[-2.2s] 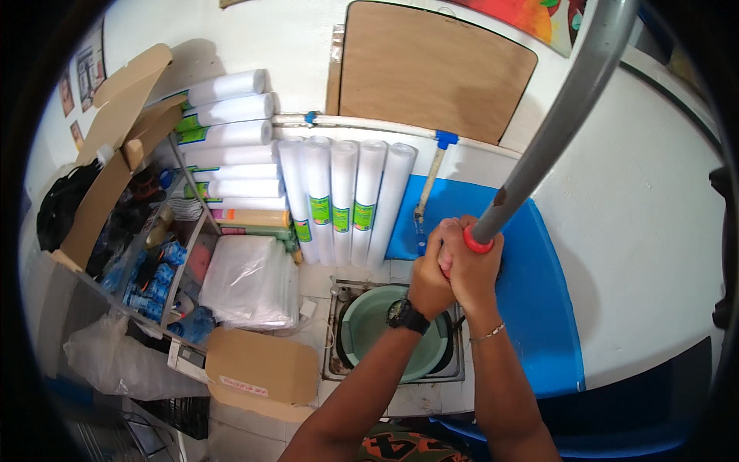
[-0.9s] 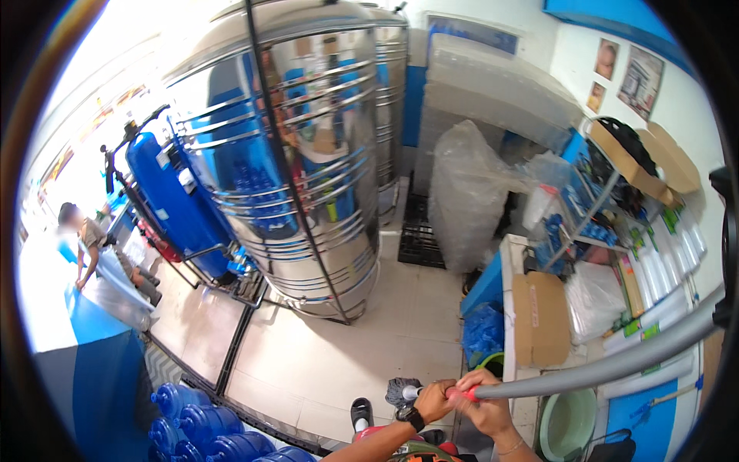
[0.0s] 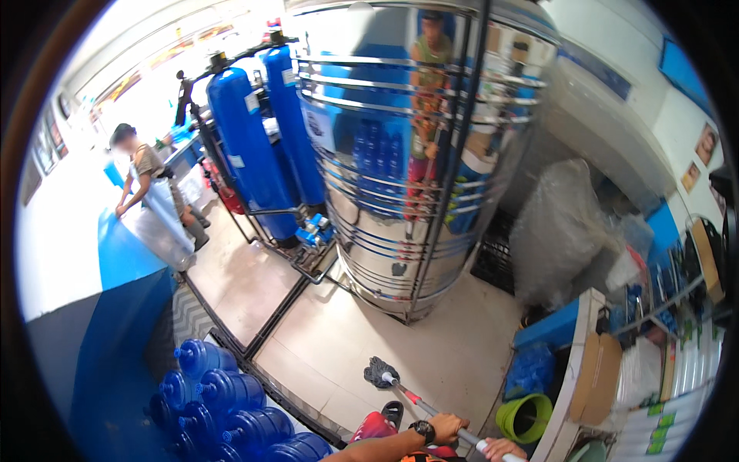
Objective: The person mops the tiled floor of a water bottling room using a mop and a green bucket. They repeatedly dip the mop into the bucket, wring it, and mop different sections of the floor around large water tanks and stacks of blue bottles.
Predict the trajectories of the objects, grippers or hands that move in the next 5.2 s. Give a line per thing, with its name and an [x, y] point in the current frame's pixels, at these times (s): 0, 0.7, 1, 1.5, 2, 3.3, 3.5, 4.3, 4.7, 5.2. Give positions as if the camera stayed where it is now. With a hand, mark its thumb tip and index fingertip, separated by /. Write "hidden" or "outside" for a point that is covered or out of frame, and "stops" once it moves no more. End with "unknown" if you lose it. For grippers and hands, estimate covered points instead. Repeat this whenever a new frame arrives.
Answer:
grey and red twist mop: [433, 412] [317, 340] [369, 359] [468, 397] [478, 404] [403, 338] [401, 343] [353, 284] [375, 300] [291, 285]
left hand: [467, 436]/[460, 429] [352, 368]/[337, 349] [407, 366]/[398, 361] [490, 403]/[488, 400] [502, 425]/[503, 418] [452, 364]/[455, 359] [448, 370]/[451, 364] [382, 325]/[368, 303] [413, 327]/[409, 327] [333, 308]/[331, 311]
right hand: [489, 455]/[489, 455] [341, 373]/[346, 372] [426, 394]/[431, 392] [560, 411]/[560, 410] [550, 430]/[547, 435] [483, 353]/[479, 360] [463, 351]/[461, 355] [406, 299]/[409, 301] [419, 304]/[430, 304] [310, 287]/[314, 292]

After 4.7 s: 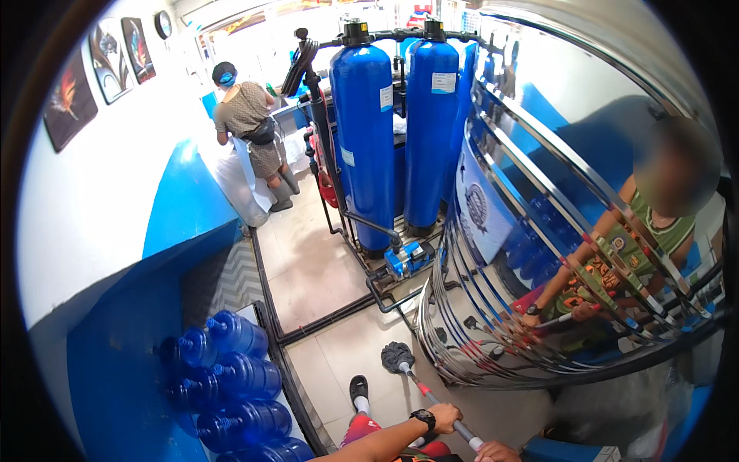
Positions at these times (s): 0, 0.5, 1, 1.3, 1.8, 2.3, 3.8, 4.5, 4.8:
grey and red twist mop: [436, 401] [358, 341] [344, 346] [396, 397] outside outside [361, 358] [372, 416] [371, 397]
left hand: [456, 428]/[451, 424] [390, 374]/[387, 373] [372, 366]/[364, 364] [415, 418]/[411, 413] outside outside [358, 385]/[361, 380] [377, 443]/[375, 432] [386, 423]/[387, 417]
right hand: [477, 456]/[486, 458] [381, 391]/[382, 396] [340, 385]/[343, 391] outside outside outside [333, 418]/[336, 424] outside outside

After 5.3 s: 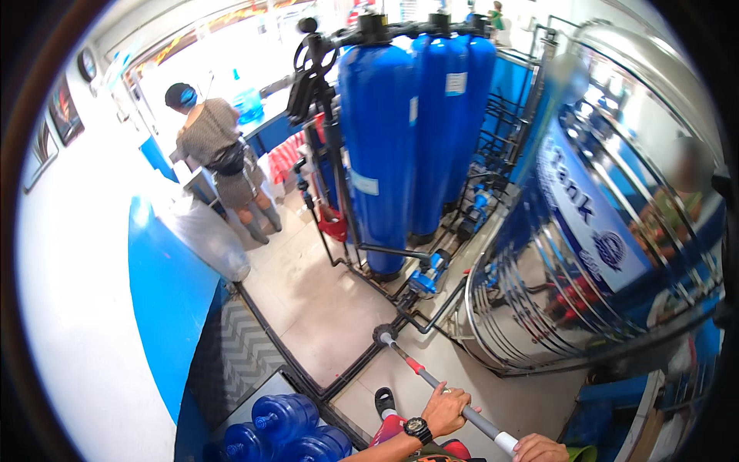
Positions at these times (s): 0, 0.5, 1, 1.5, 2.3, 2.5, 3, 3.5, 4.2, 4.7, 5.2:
grey and red twist mop: [432, 380] [375, 335] [313, 276] [390, 348] [303, 333] [339, 349] [359, 362] [355, 378] [361, 364] [404, 326] [407, 308]
left hand: [475, 410]/[463, 406] [406, 356]/[407, 349] [350, 342]/[331, 325] [440, 368]/[440, 363] [338, 356]/[337, 348] [397, 360]/[388, 362] [411, 360]/[407, 367] [407, 389]/[401, 395] [408, 365]/[400, 374] [454, 346]/[450, 347] [441, 344]/[441, 340]
right hand: [520, 453]/[526, 453] [434, 380]/[439, 384] [339, 307]/[343, 308] [487, 363]/[485, 364] [350, 365]/[349, 365] [415, 369]/[414, 371] [435, 363]/[440, 366] [434, 411]/[439, 412] [430, 378]/[432, 382] [482, 352]/[483, 357] [483, 336]/[482, 340]

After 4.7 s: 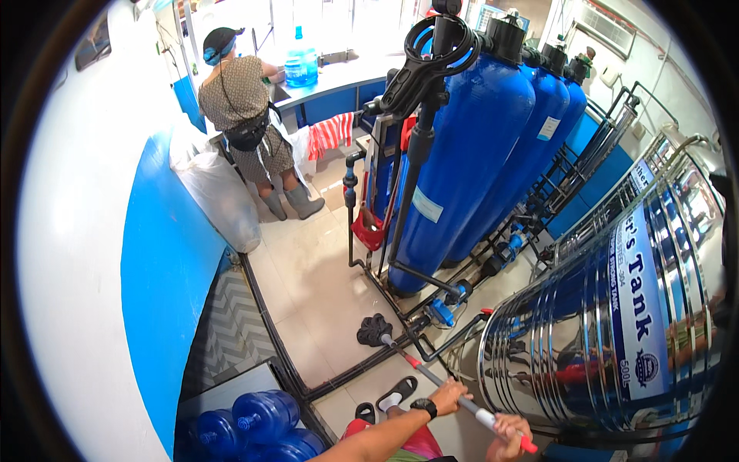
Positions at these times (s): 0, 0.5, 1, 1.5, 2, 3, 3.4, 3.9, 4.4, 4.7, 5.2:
grey and red twist mop: [430, 374] [433, 351] [407, 309] [399, 323] [312, 242] [341, 301] [298, 242] [260, 186] [299, 243] [321, 247] [322, 205]
left hand: [466, 398]/[462, 398] [452, 389]/[453, 385] [425, 351]/[421, 343] [423, 372]/[428, 372] [333, 277]/[336, 271] [375, 352]/[378, 349] [326, 286]/[330, 282] [278, 229]/[274, 208] [325, 281]/[327, 276] [338, 306]/[345, 303] [326, 247]/[330, 237]
right hand: [510, 430]/[508, 433] [508, 407]/[506, 410] [466, 371]/[461, 372] [453, 349]/[447, 349] [335, 261]/[332, 262] [375, 325]/[376, 325] [323, 268]/[324, 269] [267, 226]/[274, 224] [318, 258]/[325, 260] [330, 248]/[338, 251] [298, 238]/[305, 236]

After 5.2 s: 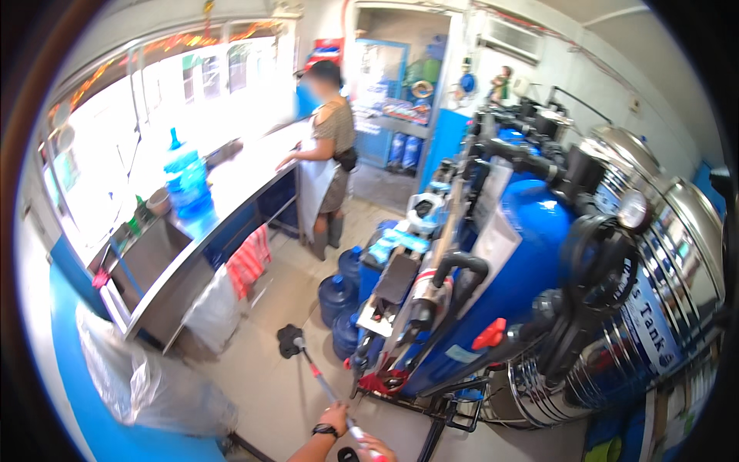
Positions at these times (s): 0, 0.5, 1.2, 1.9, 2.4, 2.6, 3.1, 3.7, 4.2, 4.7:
grey and red twist mop: [327, 389] [327, 393] [329, 371] [472, 454] outside outside [646, 418] outside outside [632, 439]
left hand: [352, 420]/[346, 406] [348, 427]/[342, 417] [339, 414]/[336, 402] [398, 454]/[398, 445] [559, 413]/[552, 407] [635, 419]/[634, 410] [656, 425]/[655, 425] outside outside [609, 452]/[615, 439]
right hand: [352, 454]/[358, 446] [339, 450]/[349, 446] [324, 438]/[332, 435] outside outside outside [616, 455]/[626, 448] unknown

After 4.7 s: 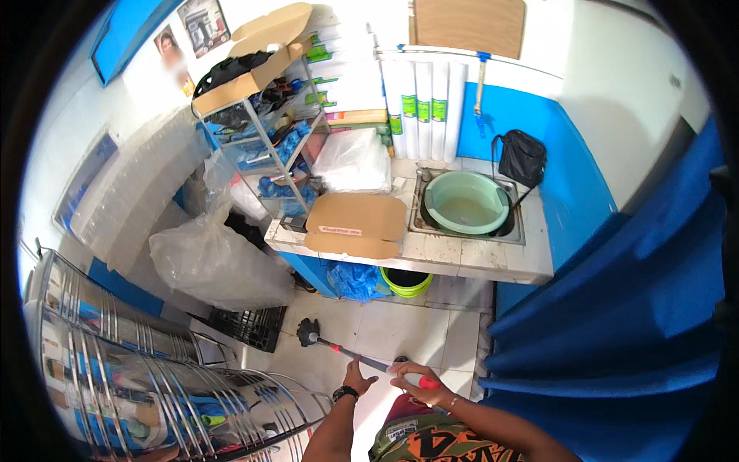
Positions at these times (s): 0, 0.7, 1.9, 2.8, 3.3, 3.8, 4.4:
grey and red twist mop: [361, 359] [332, 316] [422, 319] [430, 193] [480, 16] [460, 34] [489, 55]
left hand: [378, 377]/[359, 356] [379, 324]/[371, 329] [444, 340]/[444, 332] [484, 41]/[485, 62] [445, 197]/[436, 173] [493, 108]/[482, 112] [499, 101]/[487, 90]
right hand: [393, 383]/[400, 382] [413, 326]/[419, 330] [440, 317]/[449, 317] [407, 273]/[409, 258] [457, 34]/[472, 27] [474, 60]/[475, 48] [483, 67]/[489, 55]

